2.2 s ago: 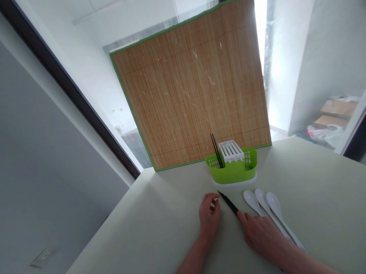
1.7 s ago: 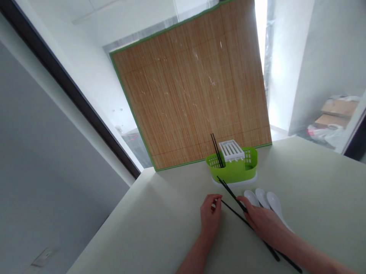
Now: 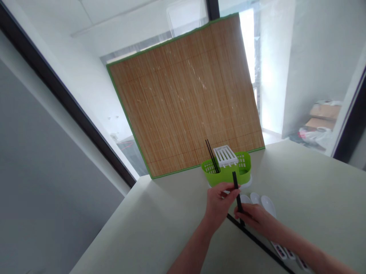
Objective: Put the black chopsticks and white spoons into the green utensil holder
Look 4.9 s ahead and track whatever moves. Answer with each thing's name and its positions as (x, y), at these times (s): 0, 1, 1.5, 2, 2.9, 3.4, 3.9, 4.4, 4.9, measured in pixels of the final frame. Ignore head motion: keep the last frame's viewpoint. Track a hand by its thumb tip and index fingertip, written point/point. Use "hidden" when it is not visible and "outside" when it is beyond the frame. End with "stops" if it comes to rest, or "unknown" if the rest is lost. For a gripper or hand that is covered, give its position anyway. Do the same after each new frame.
pair of black chopsticks: (238, 200) (195, 146) hidden hidden (214, 161) stops
pair of black chopsticks: (257, 241) (257, 241) (257, 241) (257, 241) (245, 229) (235, 218) (235, 210) (235, 215) (236, 219)
left hand: (238, 191)/(240, 187) (190, 139)/(189, 138) unknown
right hand: (238, 213)/(238, 219) (241, 230)/(234, 223) (242, 234)/(234, 226) (246, 237)/(240, 228) (250, 232)/(242, 229) (243, 224)/(238, 223) (238, 215)/(234, 221) (235, 225)/(238, 232) (235, 229)/(233, 233)

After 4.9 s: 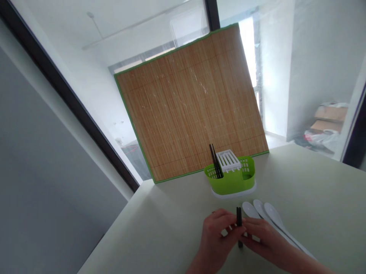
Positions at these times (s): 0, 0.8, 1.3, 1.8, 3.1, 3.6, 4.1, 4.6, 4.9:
pair of black chopsticks: (240, 227) (203, 157) (214, 165) stops
white plastic spoon: (284, 229) (284, 229) (284, 229) (284, 229) (284, 229) (284, 229) (286, 235) (280, 196) (253, 210)
left hand: (245, 229)/(247, 225) (200, 152)/(199, 149) (211, 160)/(211, 160) (211, 160)/(210, 158) (220, 209)/(222, 205) (221, 210)/(223, 205) (221, 210)/(223, 206) (221, 209)/(224, 206) (224, 211)/(227, 209)
right hand: (240, 237)/(238, 241) (244, 226)/(237, 228) (243, 232)/(238, 236) (243, 233)/(241, 239) (261, 209)/(255, 203) (271, 206)/(265, 202) (270, 208)/(274, 209) (288, 175)/(291, 174) (250, 189)/(252, 191)

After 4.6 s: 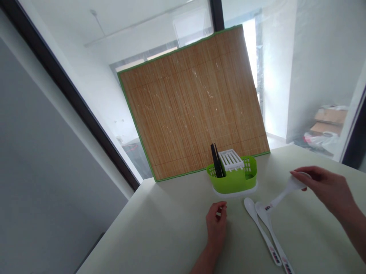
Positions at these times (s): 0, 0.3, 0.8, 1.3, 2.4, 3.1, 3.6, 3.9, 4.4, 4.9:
white plastic spoon: (283, 195) (257, 207) (240, 234) (222, 210) (217, 173) (214, 174) stops
white plastic spoon: (273, 234) (273, 234) (273, 234) (273, 234) (273, 234) (273, 234) (270, 216) (266, 206) (260, 210) (247, 195)
left hand: (223, 208)/(226, 204) (227, 210)/(229, 208) (235, 219)/(237, 225) (215, 201)/(216, 205) (208, 160)/(207, 163) (204, 176)/(201, 170) (221, 203)/(222, 198) (230, 209)/(232, 204) (252, 214)/(252, 205) (240, 189)/(240, 195)
right hand: (290, 174)/(293, 174) (253, 187)/(255, 189) (229, 213)/(230, 215) (258, 202)/(253, 197) (261, 201)/(258, 202) (262, 203)/(261, 207) (267, 192)/(266, 194) (271, 196)/(266, 190) (267, 204)/(259, 194) (268, 201)/(261, 190)

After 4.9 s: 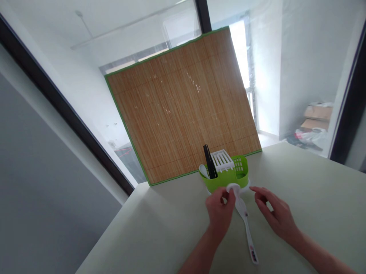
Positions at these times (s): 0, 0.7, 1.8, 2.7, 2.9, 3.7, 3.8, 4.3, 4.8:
white plastic spoon: (237, 196) (206, 171) (208, 174) stops
white plastic spoon: (247, 227) (247, 227) (247, 227) (251, 226) (244, 215) (236, 216) (237, 215) (198, 163) (206, 171)
left hand: (230, 190)/(231, 196) (200, 166)/(200, 169) (238, 216)/(237, 219) (233, 212)/(234, 216) (231, 209)/(231, 214) (230, 210)/(232, 211) (229, 207)/(231, 208) (192, 160)/(192, 163) (199, 166)/(201, 172)
right hand: (258, 200)/(251, 190) (247, 208)/(240, 201) (247, 210)/(250, 213) (248, 219)/(250, 223) (240, 209)/(245, 216) (236, 217)/(245, 224) (236, 217)/(244, 223) (240, 212)/(236, 209) (240, 217)/(235, 217)

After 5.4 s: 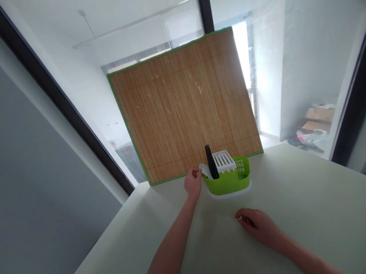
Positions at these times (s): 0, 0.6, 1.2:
left hand: (200, 170)/(199, 174) outside outside
right hand: (243, 221)/(237, 221) (242, 221)/(239, 223) (236, 181)/(244, 164)

